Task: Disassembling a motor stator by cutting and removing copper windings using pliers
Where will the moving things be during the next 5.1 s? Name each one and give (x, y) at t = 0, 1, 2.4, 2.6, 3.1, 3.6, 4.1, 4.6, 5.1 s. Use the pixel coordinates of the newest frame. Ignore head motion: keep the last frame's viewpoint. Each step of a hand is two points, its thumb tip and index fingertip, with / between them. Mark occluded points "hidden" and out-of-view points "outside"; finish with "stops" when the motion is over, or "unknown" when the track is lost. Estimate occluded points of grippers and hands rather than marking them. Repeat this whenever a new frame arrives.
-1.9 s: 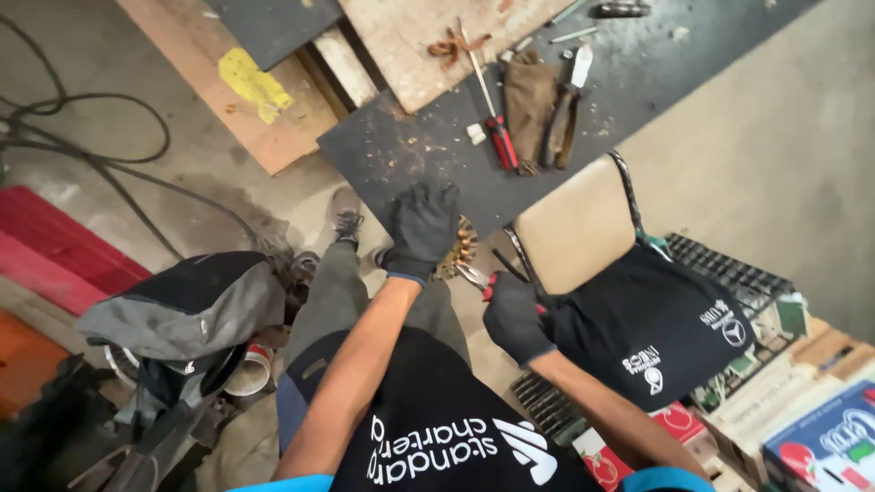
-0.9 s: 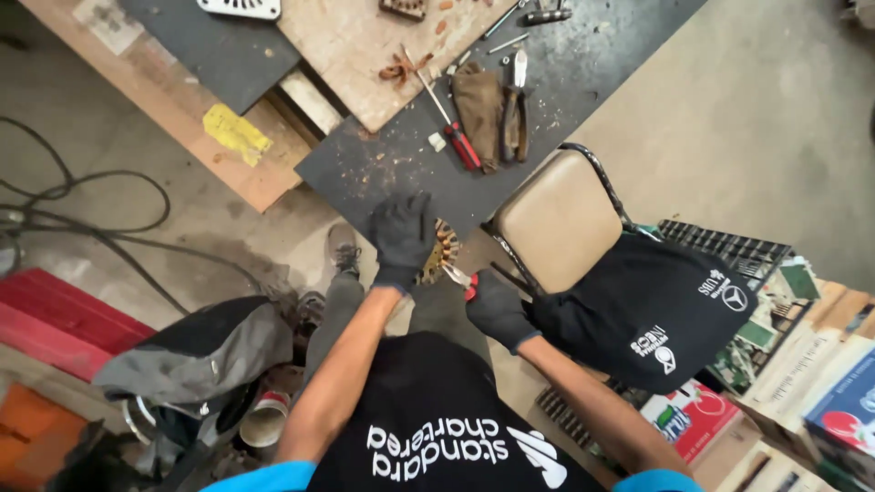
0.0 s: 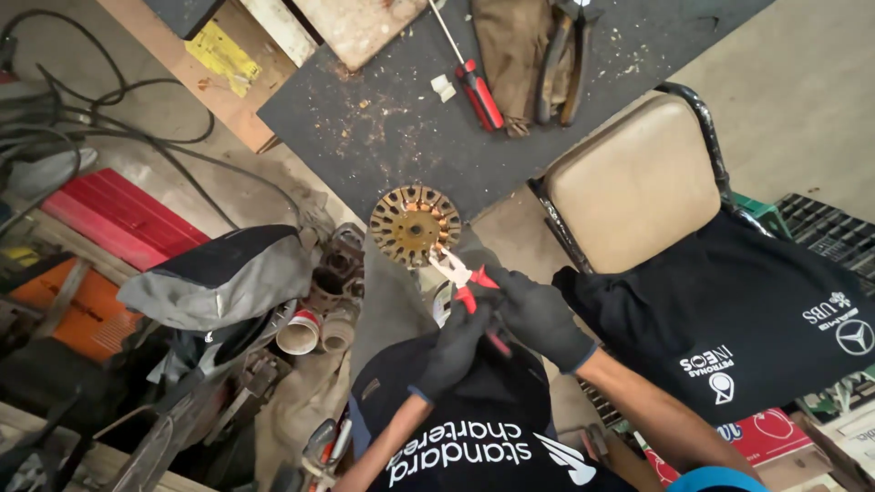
round motor stator with copper windings: (414, 227) (414, 227) (379, 284) (373, 276) (339, 194) (354, 169) (350, 170) (349, 151) (351, 145)
red-handled pliers: (468, 284) (479, 261) (396, 223) (400, 225) (411, 232) (435, 204) (437, 204) (442, 229) (435, 211)
left hand: (496, 299)/(490, 293) (486, 275)/(489, 268) (321, 318)/(323, 286) (300, 320)/(322, 287) (307, 217)/(283, 194) (329, 181)/(308, 172) (332, 181)/(312, 173) (330, 155)/(302, 128) (338, 161)/(311, 129)
right hand: (498, 297)/(489, 269) (488, 262)/(487, 253) (417, 222)/(397, 214) (425, 219)/(399, 201) (419, 232)/(411, 209) (445, 236)/(472, 184) (474, 225)/(466, 205) (463, 279)/(462, 260) (454, 275)/(434, 236)

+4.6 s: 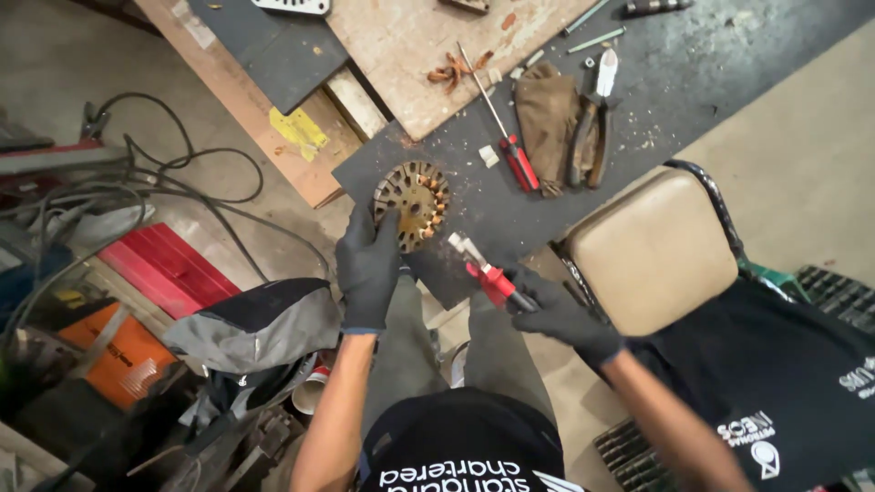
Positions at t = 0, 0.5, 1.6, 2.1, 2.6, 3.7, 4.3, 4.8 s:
round motor stator with copper windings: (412, 206) (416, 201) (418, 202) (438, 210) (453, 225) (439, 250) (441, 239) (450, 242)
red-handled pliers: (487, 275) (481, 260) (461, 267) (474, 264) (478, 271) (505, 332) (482, 315) (490, 316)
left hand: (395, 210)/(372, 188) (402, 214)/(382, 188) (416, 221)/(403, 179) (428, 242)/(425, 205) (438, 253)/(450, 228) (421, 223)/(404, 227) (426, 214)/(411, 208) (430, 221)/(422, 213)
right hand: (505, 320)/(505, 303) (498, 316)/(478, 282) (475, 309)/(460, 276) (482, 298)/(476, 286) (486, 303)/(482, 294) (515, 386)/(497, 363) (508, 373)/(468, 333) (489, 346)/(502, 314)

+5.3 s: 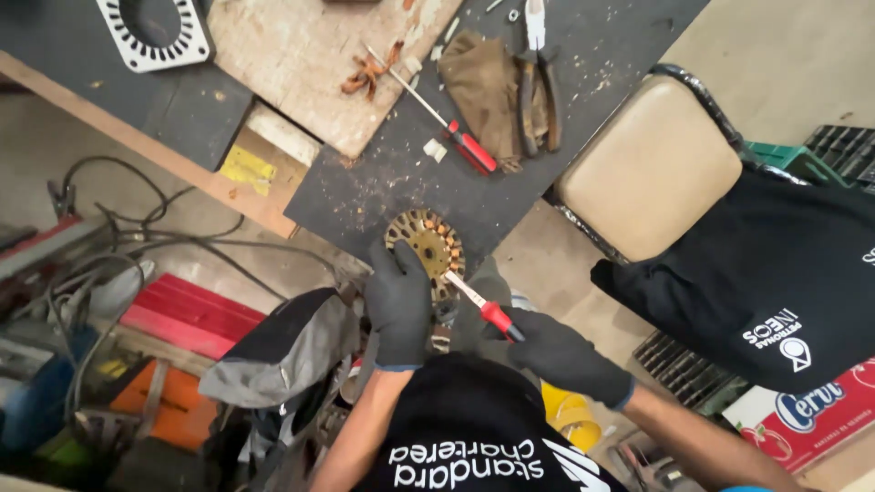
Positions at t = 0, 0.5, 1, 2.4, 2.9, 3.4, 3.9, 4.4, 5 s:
round motor stator with copper windings: (425, 253) (422, 254) (413, 255) (460, 273) (466, 268) (470, 269) (459, 268) stops
red-handled pliers: (489, 310) (476, 317) (455, 322) (490, 332) (484, 336) (489, 333) (478, 332) (469, 324) (466, 329)
left hand: (400, 245)/(384, 240) (399, 249)/(383, 242) (382, 242)/(372, 234) (444, 262)/(418, 261) (464, 220)/(468, 186) (455, 216)/(468, 186) (449, 358)/(450, 367) (478, 218)/(474, 170) (465, 227)/(473, 170)
right hand: (510, 355)/(485, 324) (490, 353)/(469, 341) (449, 388)/(441, 346) (498, 357)/(489, 349) (487, 357)/(489, 362) (482, 365)/(480, 349) (473, 365)/(470, 339) (453, 342)/(461, 329) (460, 338)/(464, 314)

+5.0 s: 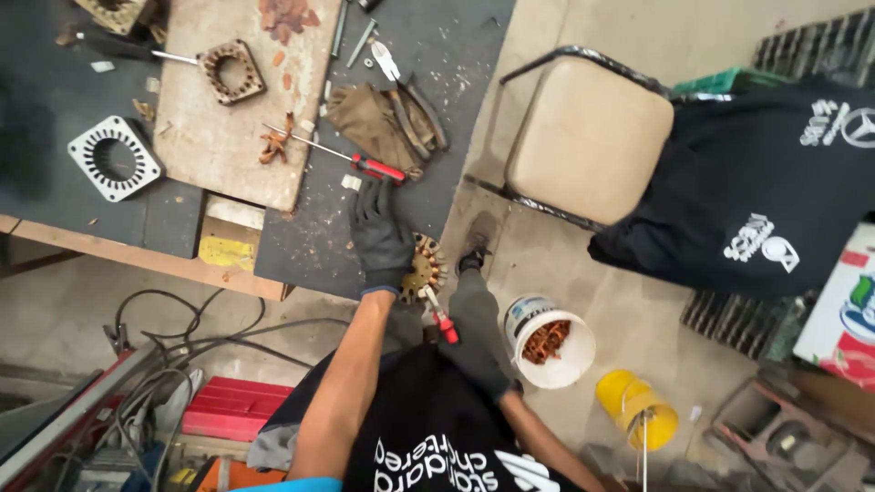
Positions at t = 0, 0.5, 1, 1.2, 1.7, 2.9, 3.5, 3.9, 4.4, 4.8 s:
red-handled pliers: (443, 320) (440, 323) (446, 313) (443, 318) (466, 313) (448, 316) (418, 313) (459, 323) (456, 278) (420, 238)
bent piece of copper winding: hidden hidden hidden hidden hidden hidden hidden hidden (426, 249) (387, 218)
left hand: (402, 227)/(386, 177) (403, 222)/(389, 175) (405, 224)/(388, 173) (402, 230)/(388, 181) (396, 240)/(398, 237) (470, 217)/(456, 231) (460, 222)/(447, 237) (460, 225)/(446, 243) (456, 265)/(438, 229) (426, 247)/(416, 229)
right hand: (437, 328)/(440, 308) (437, 358)/(429, 344) (440, 330)/(455, 313) (436, 332)/(454, 317) (462, 331)/(448, 328) (438, 330)/(448, 322) (410, 328)/(433, 306) (448, 331)/(474, 319) (459, 307)/(450, 298) (428, 267)/(420, 255)

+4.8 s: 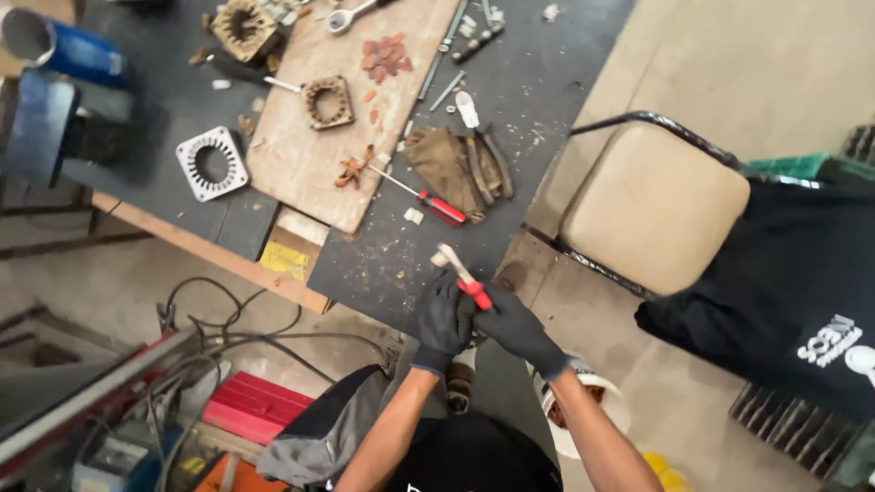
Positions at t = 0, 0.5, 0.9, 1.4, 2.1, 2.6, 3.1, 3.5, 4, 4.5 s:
round motor stator with copper windings: (458, 323) (456, 311) (450, 311) (450, 312) (437, 305) (440, 306) (444, 304) (446, 304) (447, 302) (439, 301)
red-handled pliers: (469, 284) (370, 198) (386, 193) (521, 300) (475, 369) (468, 367) (474, 362) (478, 358) (491, 363) (488, 368)
bent piece of copper winding: (439, 258) (325, 169) stops
left hand: (475, 296)/(467, 275) (473, 283)/(437, 260) (496, 333)/(476, 291) (455, 360)/(446, 288) (437, 282)/(437, 253) (445, 275)/(449, 252) (444, 274)/(444, 246) (447, 245)/(435, 201) (449, 252)/(435, 207) (433, 238)/(433, 212)
right hand: (473, 316)/(467, 301) (383, 251)/(359, 223) (406, 234)/(383, 212) (516, 343)/(500, 308) (479, 404)/(460, 374) (462, 394)/(458, 368) (471, 385)/(467, 364) (470, 370)/(479, 359) (490, 381)/(494, 355) (484, 389)/(480, 369)

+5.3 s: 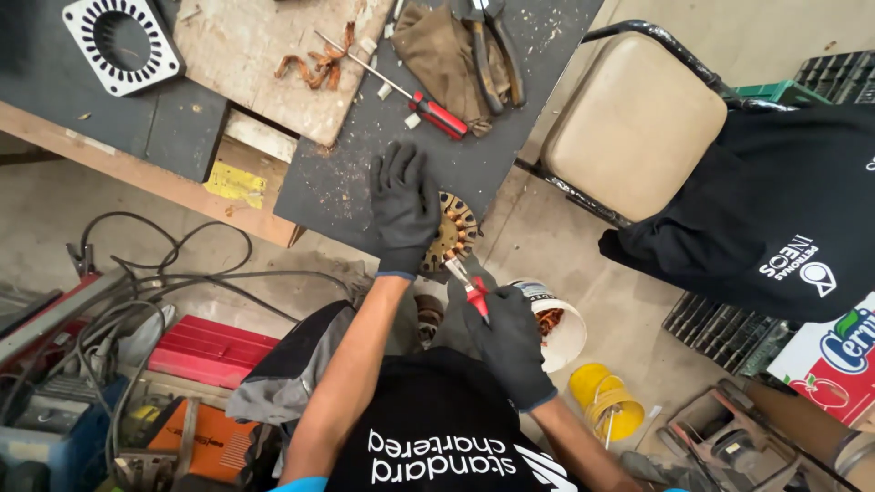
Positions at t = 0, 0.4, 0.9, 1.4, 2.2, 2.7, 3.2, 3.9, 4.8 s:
right hand: (463, 305)/(480, 312) (466, 292)/(475, 295) (458, 298)/(475, 292) (489, 277)/(492, 271) (467, 295)/(479, 292) (473, 308)/(474, 294) (498, 324)/(480, 319) (486, 314)/(473, 303) (465, 301)/(474, 294)

